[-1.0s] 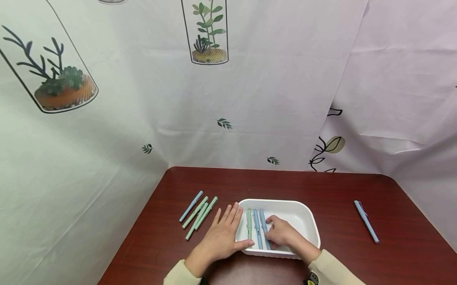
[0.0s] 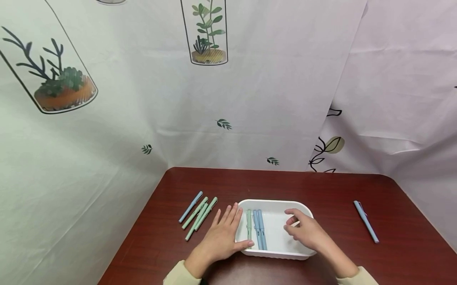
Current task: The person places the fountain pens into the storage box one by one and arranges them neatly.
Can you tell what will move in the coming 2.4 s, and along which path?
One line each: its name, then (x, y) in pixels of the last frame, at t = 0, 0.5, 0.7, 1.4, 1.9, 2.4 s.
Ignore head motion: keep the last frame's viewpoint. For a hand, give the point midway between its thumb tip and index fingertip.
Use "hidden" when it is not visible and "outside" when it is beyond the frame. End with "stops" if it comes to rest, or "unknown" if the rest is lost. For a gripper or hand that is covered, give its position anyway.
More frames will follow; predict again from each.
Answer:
right hand: (283, 223) (306, 215) (315, 214) (337, 213) (351, 213) (361, 215)

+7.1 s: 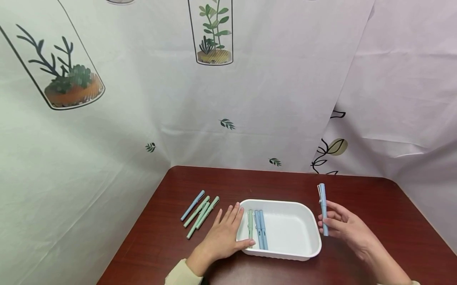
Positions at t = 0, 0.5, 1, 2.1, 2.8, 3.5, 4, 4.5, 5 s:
light blue fountain pen: (324, 210) (308, 214) (297, 218) (282, 226) (273, 230) stops
right hand: (322, 212) (306, 217) (295, 222) (281, 230) (273, 236) (270, 237) (271, 235) (283, 231) (295, 227)

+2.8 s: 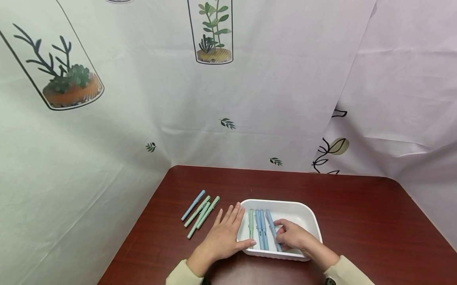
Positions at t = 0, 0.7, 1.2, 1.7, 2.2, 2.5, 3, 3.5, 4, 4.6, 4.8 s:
right hand: (274, 236) (271, 237) (272, 235) (284, 232) (295, 228) (299, 228) (307, 232) (307, 236) stops

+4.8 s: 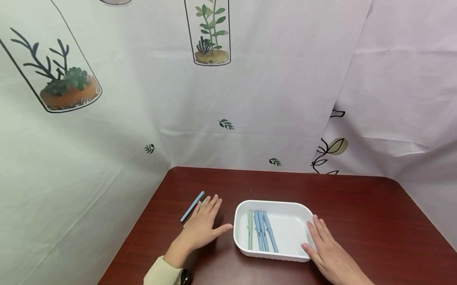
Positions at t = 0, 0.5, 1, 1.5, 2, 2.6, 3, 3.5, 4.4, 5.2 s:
light blue fountain pen: (192, 206) (192, 206) (192, 206) (192, 206) (192, 206) (192, 206) (191, 206) (190, 204) (211, 207) (234, 215)
left hand: (222, 214) (206, 206) (193, 203) (188, 203) (185, 202) (186, 203) (188, 207) (186, 204) (209, 207) (233, 215)

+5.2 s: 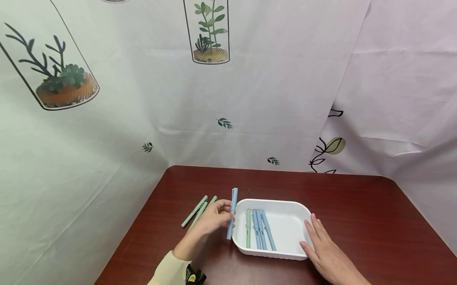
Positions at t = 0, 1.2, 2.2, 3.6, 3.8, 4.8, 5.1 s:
light blue fountain pen: (232, 214) (262, 220) (280, 224) (294, 231) stops
left hand: (231, 214) (261, 218) (280, 224) (294, 235) (294, 237) (286, 227) (280, 220)

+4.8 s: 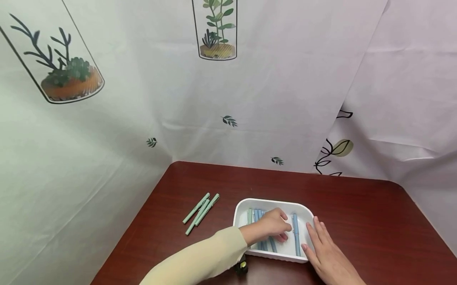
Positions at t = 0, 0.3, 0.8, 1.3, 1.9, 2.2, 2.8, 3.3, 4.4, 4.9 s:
left hand: (288, 229) (283, 221) (262, 208) (240, 202) (218, 198) (207, 197) (196, 198) (194, 201) (190, 207) (190, 209)

